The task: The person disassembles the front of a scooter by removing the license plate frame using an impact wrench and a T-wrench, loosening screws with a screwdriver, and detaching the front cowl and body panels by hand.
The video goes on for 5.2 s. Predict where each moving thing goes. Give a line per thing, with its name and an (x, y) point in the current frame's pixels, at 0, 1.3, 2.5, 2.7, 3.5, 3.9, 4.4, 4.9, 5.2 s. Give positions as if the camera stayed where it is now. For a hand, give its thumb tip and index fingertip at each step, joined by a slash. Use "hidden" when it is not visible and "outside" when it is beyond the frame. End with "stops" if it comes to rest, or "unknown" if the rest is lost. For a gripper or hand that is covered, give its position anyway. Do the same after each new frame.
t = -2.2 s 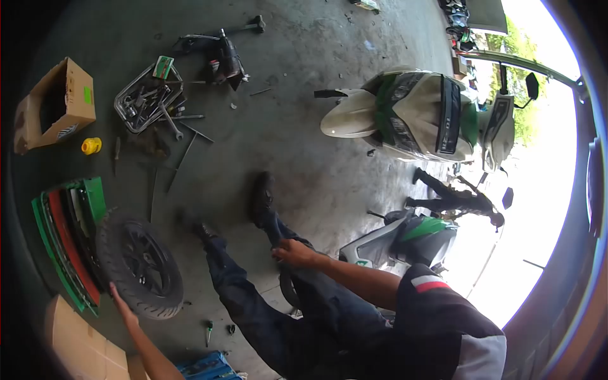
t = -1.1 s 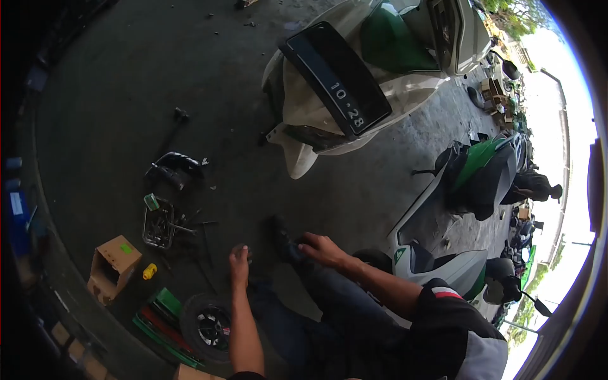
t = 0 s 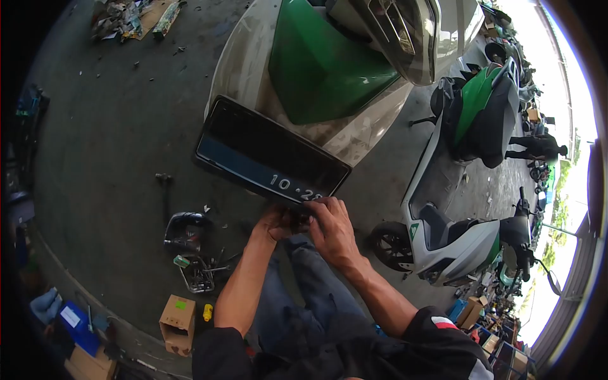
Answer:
black and blue license plate: (273, 154) (258, 151) (260, 148) (261, 150) (268, 153) (271, 156) (275, 156) (289, 151) (299, 144)
left hand: (288, 191)/(307, 194) (304, 214)/(303, 213) (201, 152)/(215, 166) (206, 154)/(222, 164) (205, 159)/(212, 161) (214, 216)/(223, 214) (238, 181)/(244, 195) (251, 175)/(262, 191) (245, 175)/(255, 198)
right hand: (316, 221)/(311, 204) (269, 194)/(257, 174) (206, 175)/(204, 160) (208, 176)/(202, 161) (253, 208)/(243, 191) (300, 232)/(290, 227) (299, 197)/(273, 193) (288, 215)/(268, 217) (356, 94)/(336, 82)

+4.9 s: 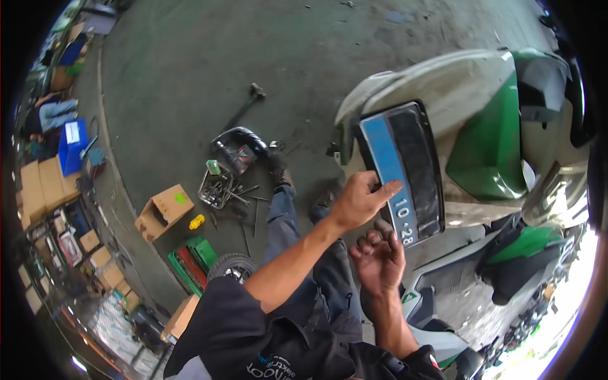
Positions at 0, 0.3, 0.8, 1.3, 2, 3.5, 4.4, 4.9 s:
black and blue license plate: (404, 173) (411, 174) (264, 202) (276, 116) stops
black plastic license plate frame: (369, 157) (369, 157) (396, 168) (389, 164) hidden hidden hidden (406, 167)
cordless impact wrench: (236, 157) (236, 157) (236, 157) (236, 157) (236, 157) (236, 157) (234, 154) (217, 164)
left hand: (398, 183)/(388, 198) (395, 179)/(380, 199) (248, 201)/(249, 210) (258, 137)/(259, 147) (252, 123)/(248, 127) (217, 187)/(213, 185) (235, 153)/(225, 157) (216, 169)/(205, 165)
right hand: (397, 235)/(380, 223) (520, 218)/(515, 198) (413, 145)/(419, 126) (379, 119)/(406, 97) unknown

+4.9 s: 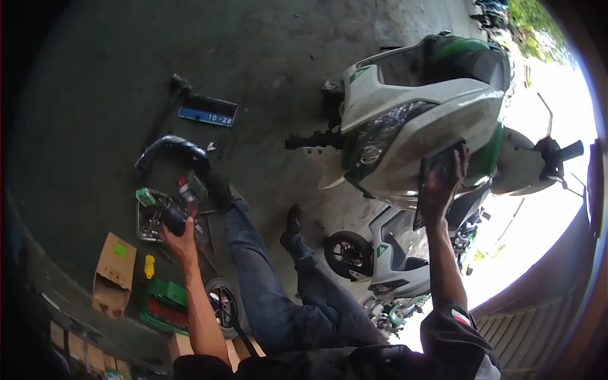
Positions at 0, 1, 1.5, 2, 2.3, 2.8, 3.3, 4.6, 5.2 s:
black plastic license plate frame: (439, 182) (434, 188) (434, 188) (434, 188) (434, 188) (434, 188) (440, 188) (447, 188) (451, 193)
cordless impact wrench: (179, 207) (418, 335) (413, 342) (419, 343) (438, 294) (453, 231) (459, 225) (461, 224) (423, 240)
long metal socket: hidden (482, 348) (448, 347) (464, 347) (476, 260) (479, 189) (479, 185) (480, 187) (446, 184)
left hand: (188, 219)/(166, 216) (478, 366)/(485, 354) (447, 350)/(453, 340) (466, 344)/(461, 337) (473, 255)/(462, 258) (457, 186)/(442, 192) (473, 159)/(445, 159) (463, 158)/(438, 160) (454, 109)/(445, 124)
right hand: (435, 170)/(456, 150) (425, 335)/(442, 325) (421, 348)/(424, 341) (428, 347)/(430, 342) (442, 312)/(448, 298) (464, 256)/(465, 246) (471, 251)/(474, 238) (470, 250)/(470, 243) (431, 249)/(436, 235)

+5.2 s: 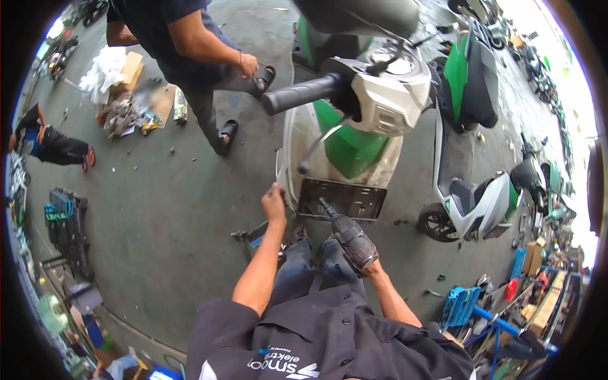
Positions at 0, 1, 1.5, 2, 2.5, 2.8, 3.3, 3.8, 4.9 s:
black plastic license plate frame: (342, 200) (349, 203) (351, 204) (349, 203) (347, 206) (348, 216) (353, 217) (358, 216) (353, 222)
cordless impact wrench: (353, 240) (412, 257) (425, 257) (431, 256) (415, 246) (403, 239) (394, 232) (413, 245) (478, 200)
long metal socket: (326, 206) (370, 212) (381, 216) (386, 217) (376, 211) (370, 208) (370, 206) (382, 208) (437, 185)
left hand: (277, 181)/(285, 190) (327, 204)/(318, 200) (310, 197)/(315, 198) (318, 179)/(307, 179) (311, 190)/(302, 193) (314, 232)/(308, 235) (329, 242)/(319, 242) (343, 231)/(334, 226) (439, 195)/(438, 205)
right hand: (349, 249)/(348, 237) (391, 259)/(381, 249) (400, 264)/(390, 253) (402, 265)/(394, 255) (387, 258)/(388, 247) (380, 252)/(384, 245) (382, 249)/(385, 242) (390, 254)/(388, 248) (450, 236)/(440, 216)

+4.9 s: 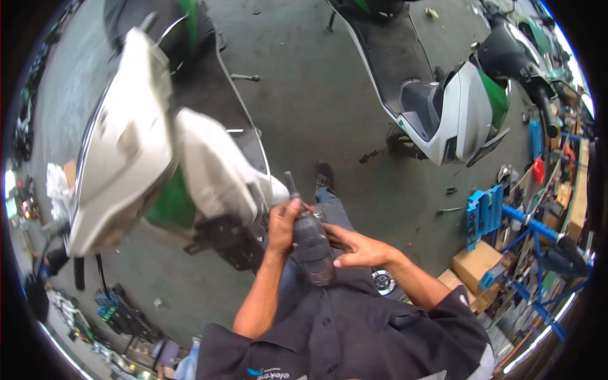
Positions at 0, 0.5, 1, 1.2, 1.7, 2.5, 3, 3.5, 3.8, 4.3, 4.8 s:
cordless impact wrench: (313, 247) (342, 154) (349, 156) (350, 156) (355, 156) hidden hidden hidden (352, 156) stops
long metal socket: (291, 182) (343, 131) (346, 139) (346, 138) (350, 137) hidden hidden hidden hidden hidden hidden
green and black screwdriver: hidden (242, 113) (226, 128) (227, 128) (228, 127) (284, 57) outside outside outside outside (98, 56)
white scooter handlebar with mirrors: (123, 147) (123, 147) (123, 147) (123, 147) (123, 147) (123, 147) (119, 151) (111, 176) (100, 178) stops
left hand: (297, 200)/(308, 210) (284, 120)/(282, 127) (236, 133)/(232, 133) (241, 132)/(236, 132) (256, 125)/(244, 130) (294, 79)/(292, 79) outside outside/(187, 0) (191, 15)/(181, 51) (169, 29)/(168, 50) (161, 92)/(178, 93)
right hand: (330, 266)/(318, 225) (342, 157)/(351, 149) (346, 158)/(353, 153) (346, 158)/(354, 152) (356, 160)/(361, 148) (314, 98)/(316, 66) (278, 8)/(278, 2) outside outside outside/(174, 8) (145, 60)/(151, 74)

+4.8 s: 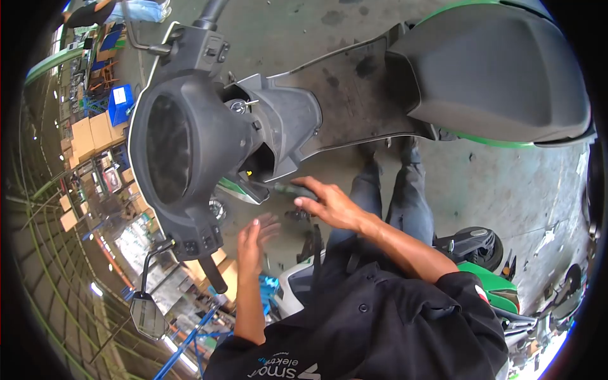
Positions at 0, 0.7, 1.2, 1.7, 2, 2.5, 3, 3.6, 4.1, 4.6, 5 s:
green and black screwdriver: (287, 189) (272, 177) (275, 175) (276, 176) (271, 182) (271, 169) (272, 173) (275, 173) (273, 169) (281, 166) (305, 85)
left hand: (256, 220)/(268, 214) (255, 178)/(268, 176) (249, 178)/(264, 172) (254, 181)/(264, 169) (250, 184)/(266, 176) (251, 177)/(264, 166) (251, 183)/(257, 167) (250, 183)/(261, 170) (242, 184)/(240, 172) (243, 180)/(246, 174) (267, 123)/(272, 116)
right hand: (299, 202)/(297, 184) (286, 168)/(285, 187) (293, 163)/(294, 176) (291, 174)/(295, 165) (287, 192)/(282, 186) (293, 176)/(288, 165) (292, 179)/(286, 162) (301, 184)/(284, 171) (290, 168)/(277, 158) (311, 169)/(284, 161) (335, 89)/(317, 81)

